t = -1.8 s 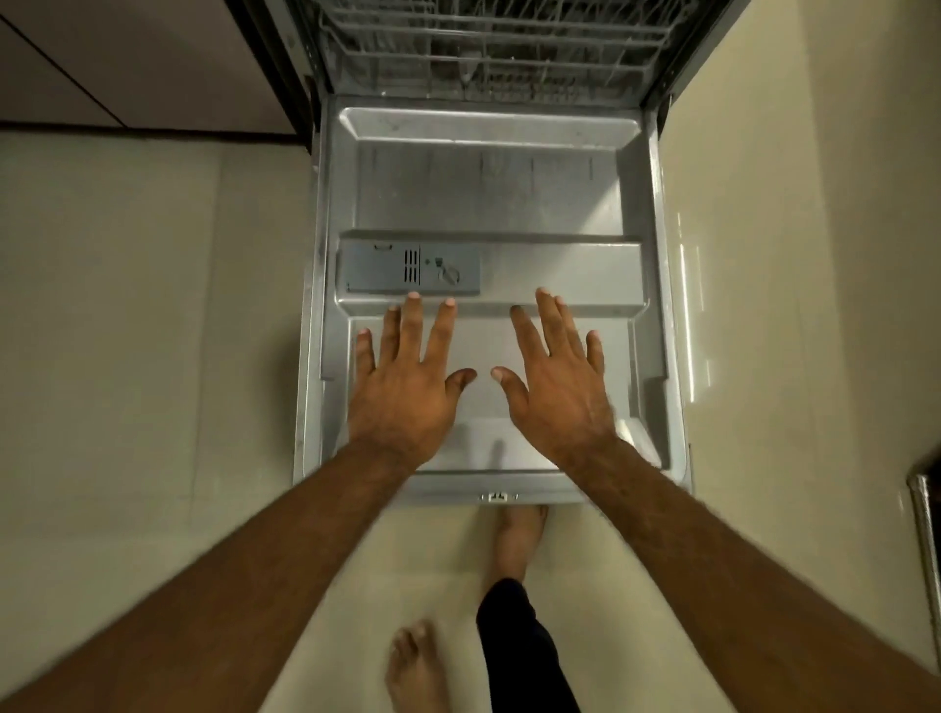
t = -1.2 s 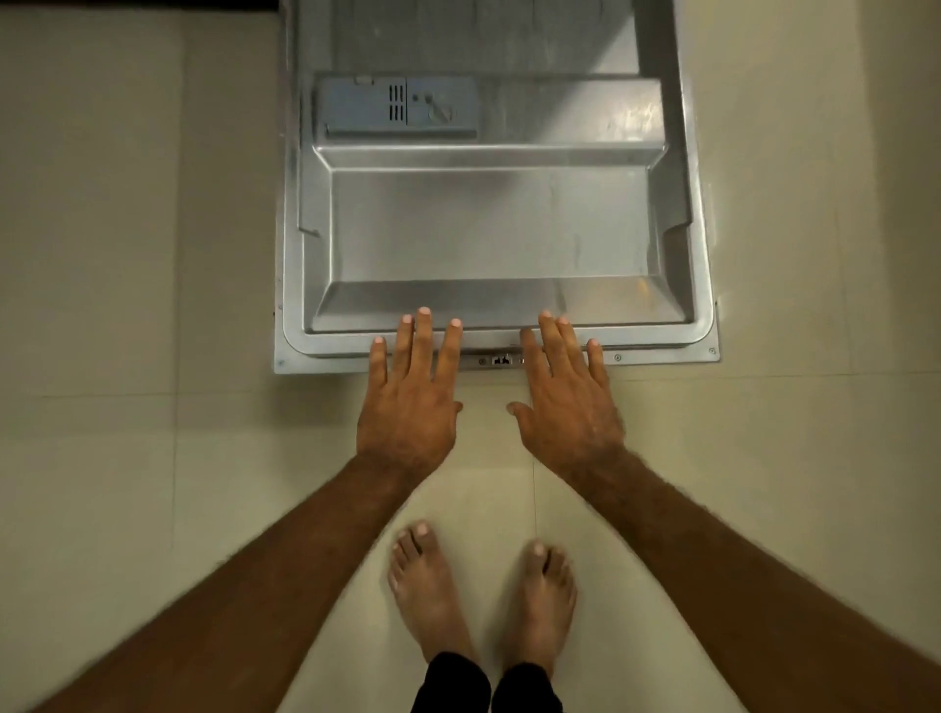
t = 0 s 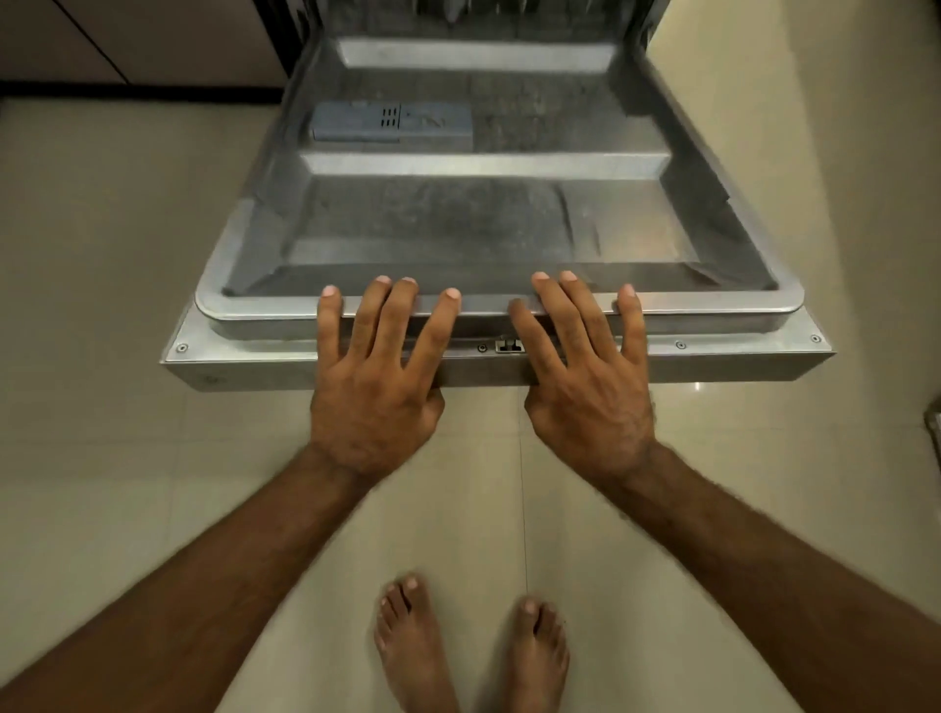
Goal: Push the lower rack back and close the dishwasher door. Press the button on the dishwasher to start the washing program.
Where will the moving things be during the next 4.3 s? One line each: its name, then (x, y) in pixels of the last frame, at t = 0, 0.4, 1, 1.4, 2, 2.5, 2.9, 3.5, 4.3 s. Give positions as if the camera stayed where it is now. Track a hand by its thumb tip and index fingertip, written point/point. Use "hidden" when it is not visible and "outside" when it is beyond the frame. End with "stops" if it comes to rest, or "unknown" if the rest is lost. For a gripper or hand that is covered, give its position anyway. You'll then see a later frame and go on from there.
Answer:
silver dishwasher door: (488, 198) outside outside outside outside outside outside hidden hidden
left hand: (422, 359)/(431, 274) outside unknown
right hand: (548, 369)/(528, 283) outside outside unknown

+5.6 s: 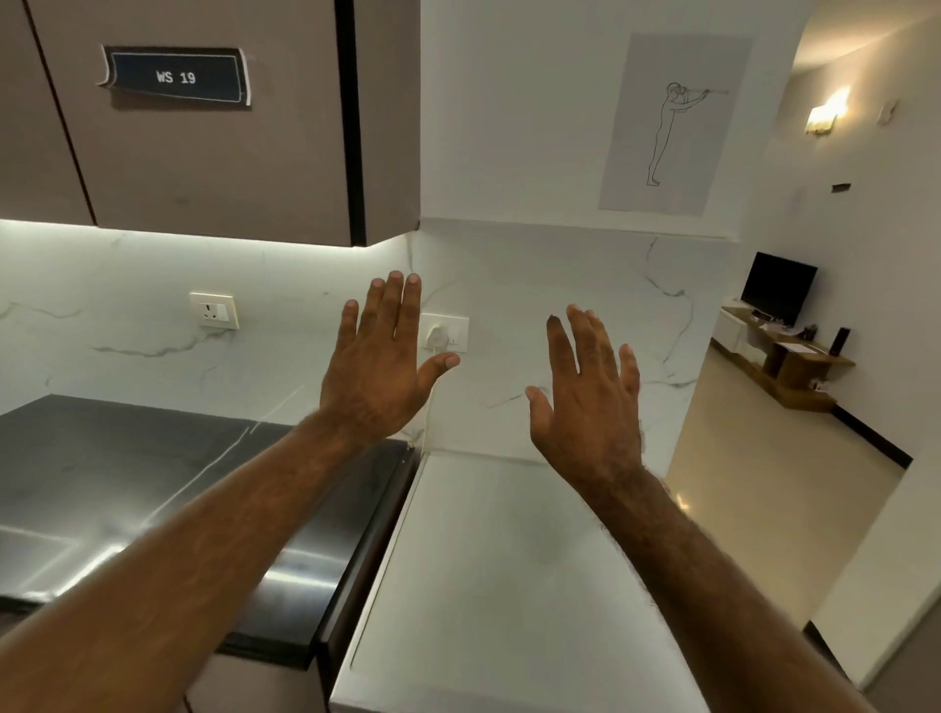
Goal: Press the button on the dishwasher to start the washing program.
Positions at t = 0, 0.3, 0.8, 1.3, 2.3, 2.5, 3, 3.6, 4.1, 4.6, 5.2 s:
left hand: (458, 349)/(414, 277) (490, 293)/(452, 237) (478, 276)/(450, 230) (476, 301)/(452, 262) (447, 371)/(454, 328) (461, 349)/(453, 311) (473, 251)/(447, 205) (466, 230)/(437, 179) (496, 245)/(461, 184) (514, 355)/(473, 280) (488, 624)/(436, 508)
right hand: (534, 383)/(563, 315) (543, 333)/(569, 273) (514, 304)/(537, 255) (506, 322)/(521, 280) (510, 358)/(519, 313) (506, 350)/(516, 305) (504, 285)/(518, 237) (501, 272)/(516, 215) (544, 289)/(565, 221) (585, 405)/(614, 327) (569, 672)/(606, 571)

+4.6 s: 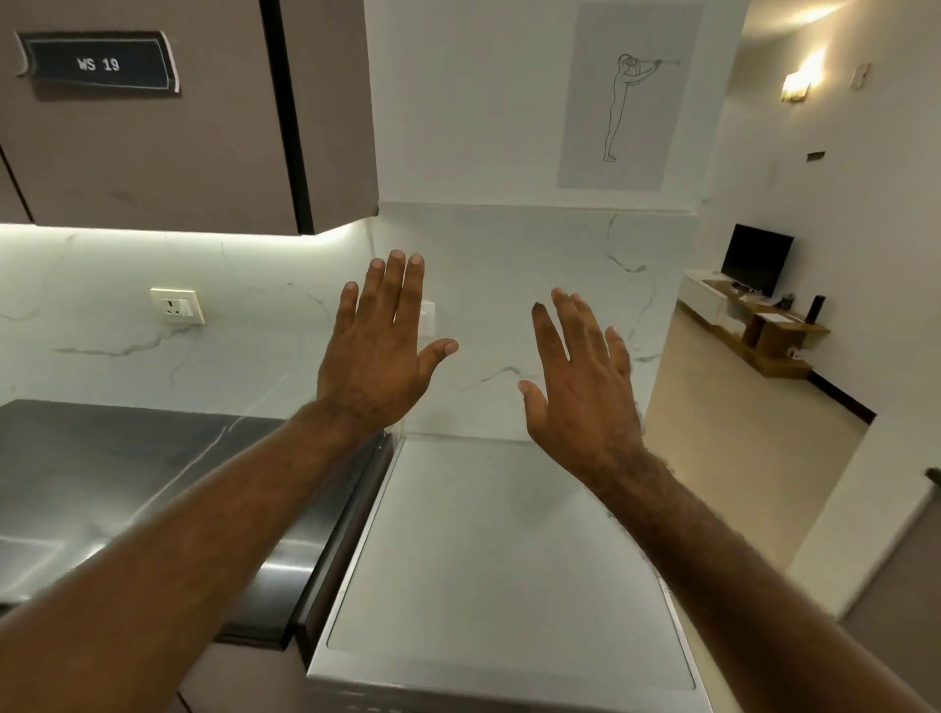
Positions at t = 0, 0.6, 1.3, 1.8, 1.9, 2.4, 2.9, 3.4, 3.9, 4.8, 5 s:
left hand: (451, 342)/(408, 268) (420, 608)/(368, 498) outside/(416, 666) outside/(413, 670) outside/(415, 674) outside/(414, 675) outside outside outside outside outside
right hand: (525, 388)/(549, 310) (504, 648)/(535, 550) outside/(528, 688) outside/(547, 685) outside/(545, 686) outside/(545, 686) outside/(543, 689) stops

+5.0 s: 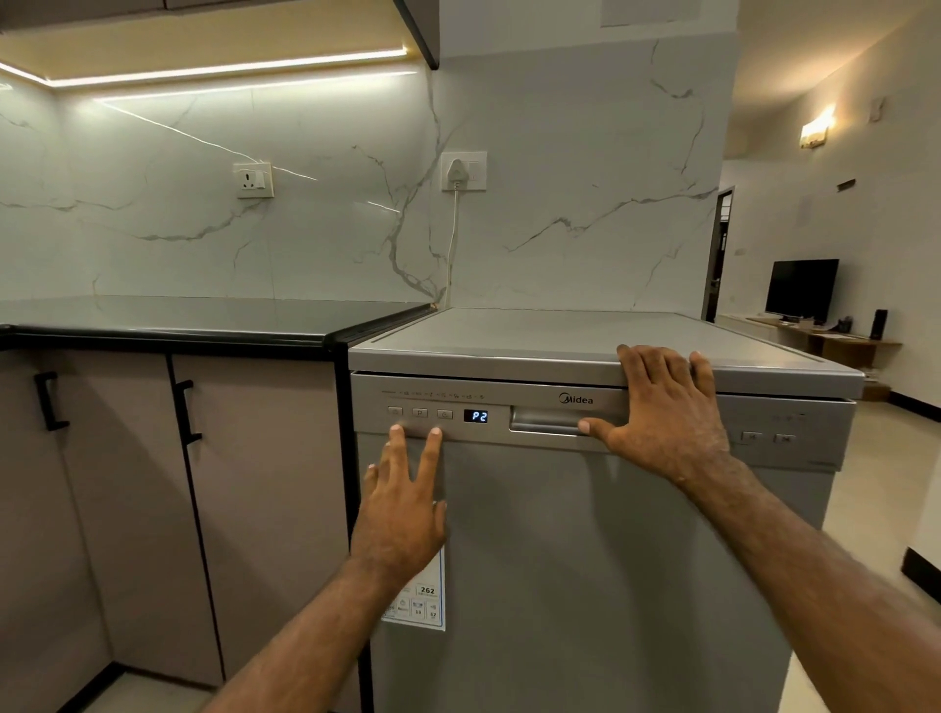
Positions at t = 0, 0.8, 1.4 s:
left hand: (453, 499)/(438, 424) (479, 480)/(470, 410) (461, 397)/(428, 333)
right hand: (581, 422)/(623, 347) (582, 422)/(624, 346) (549, 376)/(594, 331)

